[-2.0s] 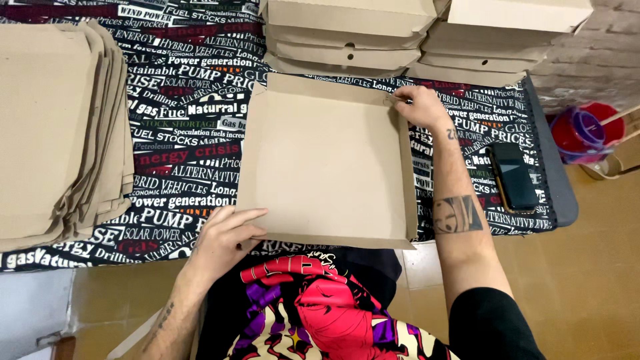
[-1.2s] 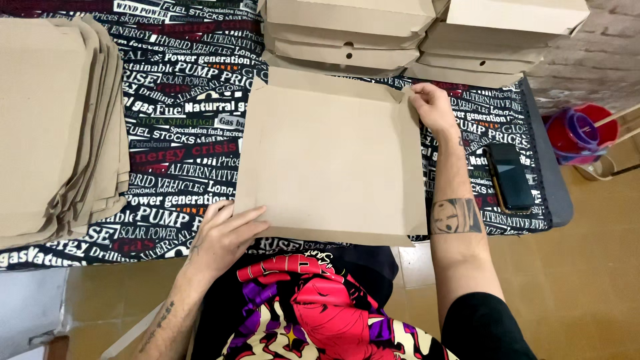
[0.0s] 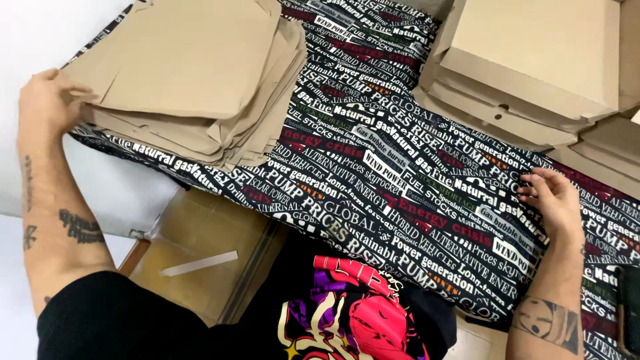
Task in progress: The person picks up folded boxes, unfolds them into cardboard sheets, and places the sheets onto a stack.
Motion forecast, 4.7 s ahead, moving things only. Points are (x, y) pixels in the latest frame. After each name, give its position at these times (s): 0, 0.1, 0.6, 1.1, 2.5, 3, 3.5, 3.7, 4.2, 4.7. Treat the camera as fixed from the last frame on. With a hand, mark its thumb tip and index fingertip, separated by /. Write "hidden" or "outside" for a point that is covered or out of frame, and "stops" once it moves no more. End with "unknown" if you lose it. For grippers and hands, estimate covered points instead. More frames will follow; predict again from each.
brown cardboard box half: (178, 58) (183, 58) (164, 54) (162, 59) (183, 78) (205, 81) stops
brown cardboard box lid: outside outside outside outside outside outside outside outside outside (597, 153)
left hand: (74, 102)/(88, 88) (103, 88)/(92, 69) (210, 89)/(216, 85) (172, 122)/(183, 112) (230, 129)/(235, 133) (282, 136)/(263, 111) (562, 115)/(580, 89) outside (622, 86)/outside unknown

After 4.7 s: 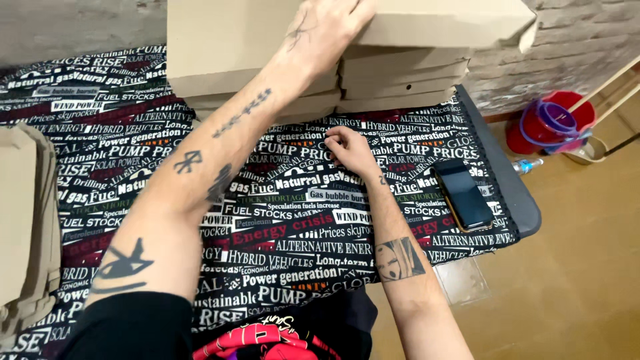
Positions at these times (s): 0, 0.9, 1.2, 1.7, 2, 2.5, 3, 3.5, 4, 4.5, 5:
brown cardboard box lid: (377, 85) (290, 222) (244, 209) (97, 89) (215, 94) (212, 101) (49, 132) outside outside stops
brown cardboard box base with hole: hidden hidden (260, 247) (260, 247) (260, 247) (260, 247) (260, 247) (260, 247) (265, 235) (263, 232) (271, 227)
right hand: (328, 140)/(326, 135) (363, 113)/(334, 131) (359, 113)/(332, 130) (337, 124)/(329, 122) (332, 131)/(326, 114) (326, 159)/(312, 122) (330, 133)/(326, 113) (341, 127)/(343, 117) (336, 146)/(331, 143) (347, 142)/(342, 136) (349, 145)/(347, 133)

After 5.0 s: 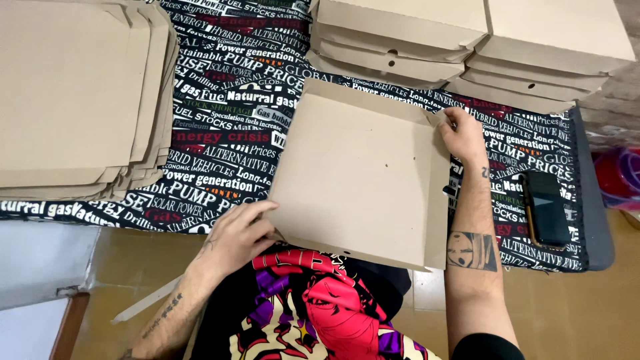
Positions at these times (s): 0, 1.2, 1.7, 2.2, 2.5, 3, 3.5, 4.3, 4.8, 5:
brown cardboard box base with hole: (362, 175) (162, 102) (23, 107) (74, 105) stops
brown cardboard box half with hole: (400, 18) (400, 18) (400, 18) (400, 18) (400, 18) outside outside (394, 42) (360, 174) (358, 148)
left hand: (273, 233)/(269, 233) (35, 174)/(37, 166) outside outside (286, 40)/(298, 9) (346, 4)/outside (341, 16)/outside (296, 82)/(311, 65) (266, 242)/(296, 203) (244, 197)/(257, 167)
right hand: (442, 124)/(443, 112) (439, 111)/(432, 106) (433, 115)/(430, 110) (430, 117)/(427, 111) (431, 120)/(430, 114) (426, 123)/(426, 113) (426, 122)/(426, 112) (433, 109)/(429, 96) (456, 98)/(428, 102) (459, 96)/(429, 104)

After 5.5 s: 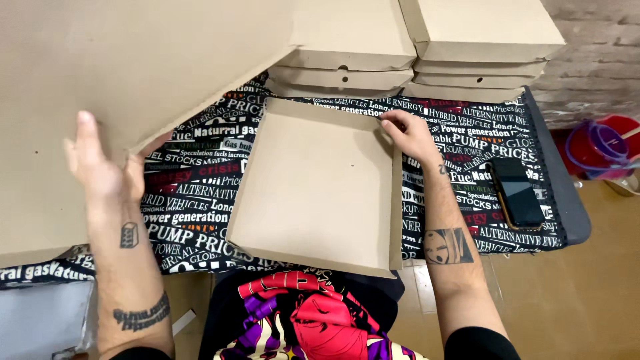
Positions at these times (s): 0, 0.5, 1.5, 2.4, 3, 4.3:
brown cardboard box half with hole: (140, 60) (337, 91) (302, 128) (12, 176) (46, 168) (46, 168)
left hand: (81, 116)/(63, 146) (230, 117)/(243, 106) (218, 121)/(210, 102) outside (246, 245)/(243, 237) (235, 241)/(243, 242)
right hand: (384, 123)/(380, 118) (451, 98)/(425, 92) (410, 109)/(393, 93) (399, 114)/(401, 111) (389, 131)/(388, 122) (407, 115)/(407, 109)

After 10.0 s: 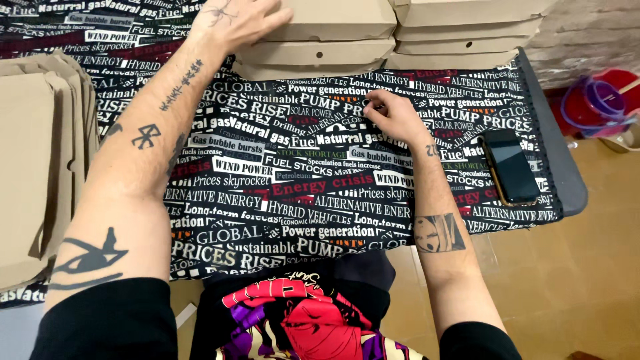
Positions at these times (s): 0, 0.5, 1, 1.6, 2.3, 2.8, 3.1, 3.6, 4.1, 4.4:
brown cardboard box half with hole: (325, 18) (324, 16) (319, 18) (280, 120) (262, 151) (80, 64) (266, 56) (277, 65) (271, 66) (247, 107)
left hand: (252, 24)/(280, 8) (246, 22)/(257, 34) (249, 18)/(251, 25) (232, 194)/(237, 189) (168, 209)/(171, 194) (32, 135)/(5, 148) (158, 108)/(168, 98) (203, 147)/(182, 88) (161, 132)/(177, 98) (160, 120)/(159, 101)
right hand: (366, 110)/(365, 98) (367, 109)/(365, 98) (366, 110)/(365, 99) (380, 79)/(358, 79) (357, 94)/(351, 88) (350, 116)/(355, 94) (378, 81)/(363, 70) (379, 88)/(377, 60) (380, 96)/(380, 63) (371, 105)/(362, 74)

